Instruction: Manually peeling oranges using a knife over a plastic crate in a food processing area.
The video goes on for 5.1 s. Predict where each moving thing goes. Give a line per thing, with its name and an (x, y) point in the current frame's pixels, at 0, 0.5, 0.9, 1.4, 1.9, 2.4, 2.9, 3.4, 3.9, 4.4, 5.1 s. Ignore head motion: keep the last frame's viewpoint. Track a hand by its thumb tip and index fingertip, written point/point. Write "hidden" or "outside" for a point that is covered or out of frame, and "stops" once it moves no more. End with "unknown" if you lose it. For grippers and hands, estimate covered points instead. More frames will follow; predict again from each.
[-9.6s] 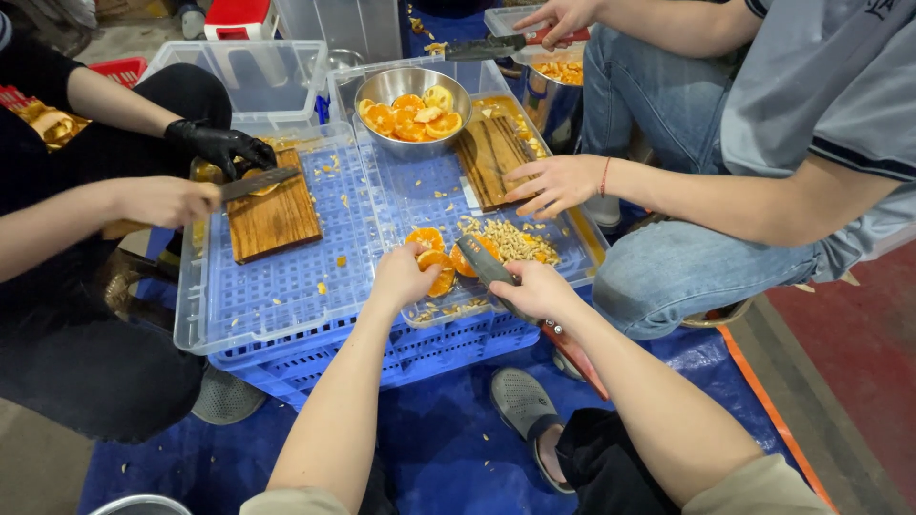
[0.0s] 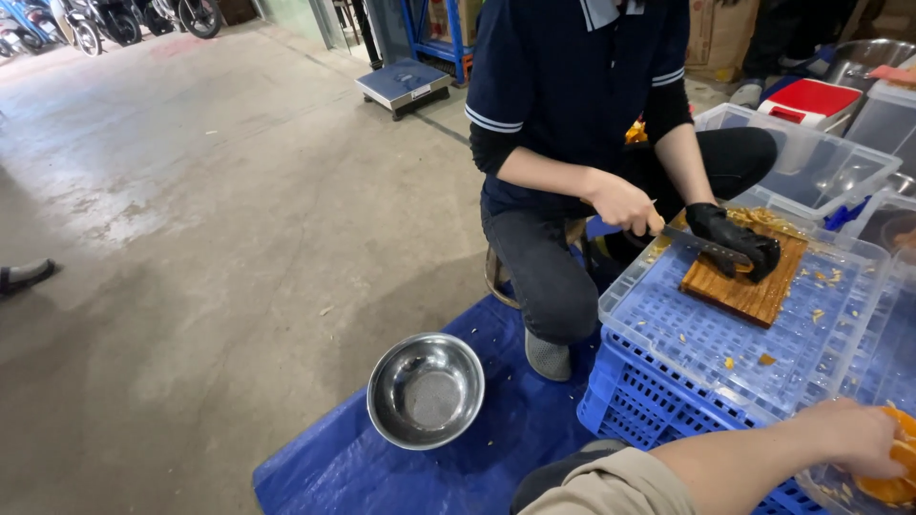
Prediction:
knife with red handle: hidden hidden hidden (824, 350) outside outside outside outside outside outside outside
round orange slice: (895, 473) (890, 477) (763, 355) (736, 303) (846, 353) outside outside outside (908, 428) outside outside
left hand: (899, 468)/(862, 466) (898, 466)/(897, 443) (767, 376)/(790, 369) (738, 300)/(723, 281) (850, 345)/(821, 327) outside/(888, 394) outside/(908, 407) outside (901, 406)/(854, 398) outside (880, 429)/(887, 414)

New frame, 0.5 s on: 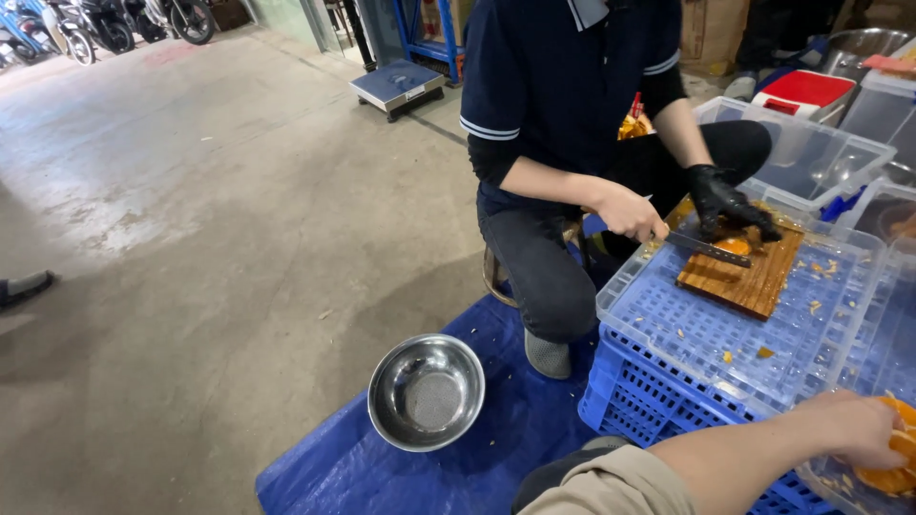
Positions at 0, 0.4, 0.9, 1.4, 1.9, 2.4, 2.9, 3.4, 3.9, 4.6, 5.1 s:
knife with red handle: hidden hidden (824, 341) outside outside outside outside outside outside outside outside
round orange slice: (893, 466) (764, 347) (735, 296) (846, 344) outside outside outside (909, 417) outside stops
left hand: (901, 456)/(899, 433) (768, 369)/(791, 361) (737, 292)/(721, 274) (850, 335)/(820, 318) outside/(889, 384) outside/(910, 396) outside (902, 396)/(855, 388) outside (882, 419)/(889, 404) outside

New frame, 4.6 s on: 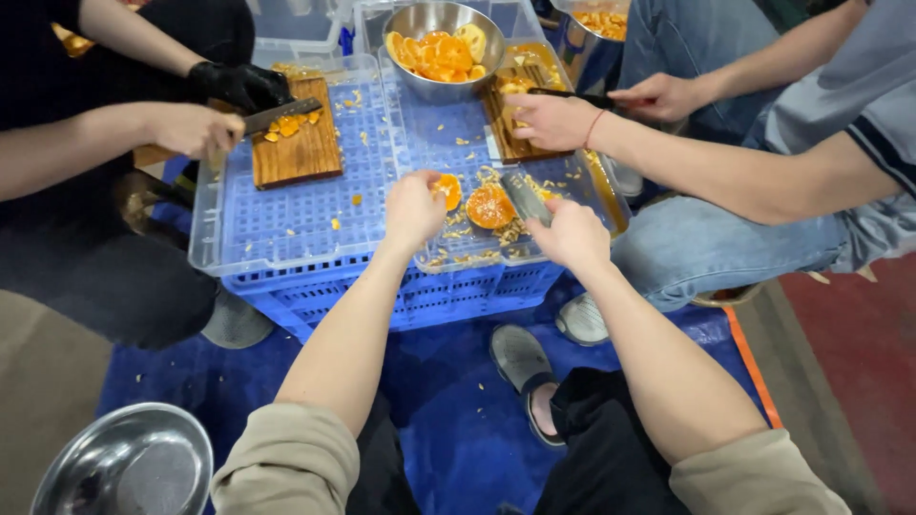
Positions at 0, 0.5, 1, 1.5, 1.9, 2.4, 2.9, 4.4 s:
knife with red handle: (530, 203) (539, 196) (538, 195) (525, 200) (508, 190) (509, 191) (505, 192) (521, 199)
round orange slice: (491, 206) (498, 206) (496, 203) (469, 190) (474, 176) (476, 181) stops
left hand: (439, 193)/(438, 180) (494, 223)/(495, 185) (502, 227)/(502, 176) (471, 188)/(463, 186) (474, 165)/(463, 176) (478, 171)/(468, 181) (473, 174)/(463, 183) (469, 176)/(456, 181)
right hand: (530, 220)/(546, 206) (535, 213)/(554, 202) (533, 211)/(552, 200) (525, 216)/(541, 203) (506, 208)/(521, 197) (509, 209)/(524, 193) (511, 211)/(522, 196) (525, 219)/(537, 207)

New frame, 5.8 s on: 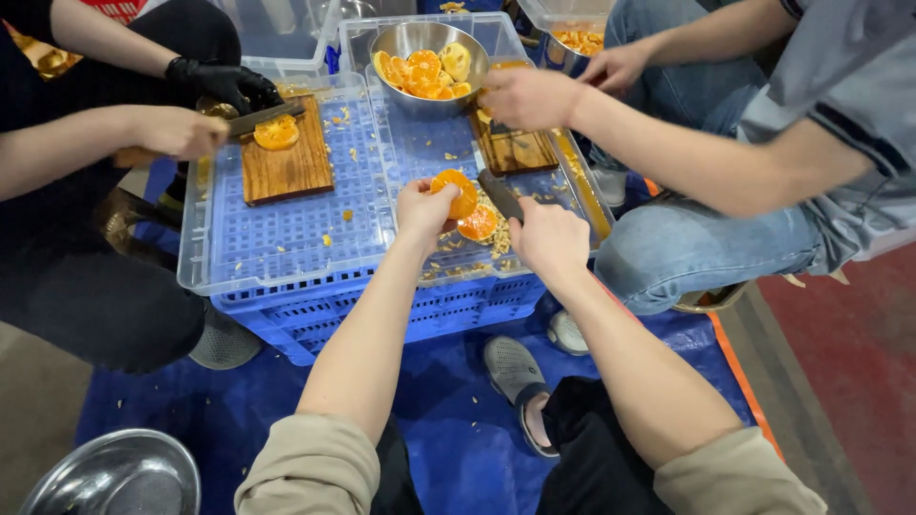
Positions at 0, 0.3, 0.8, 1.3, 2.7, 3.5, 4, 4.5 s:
left hand: (459, 188)/(439, 188) (459, 188)/(440, 187) (459, 191)/(441, 186) (452, 190)/(431, 186) (450, 184)/(430, 180) (458, 187)/(435, 175) (452, 188)/(441, 166) (445, 183)/(439, 168)

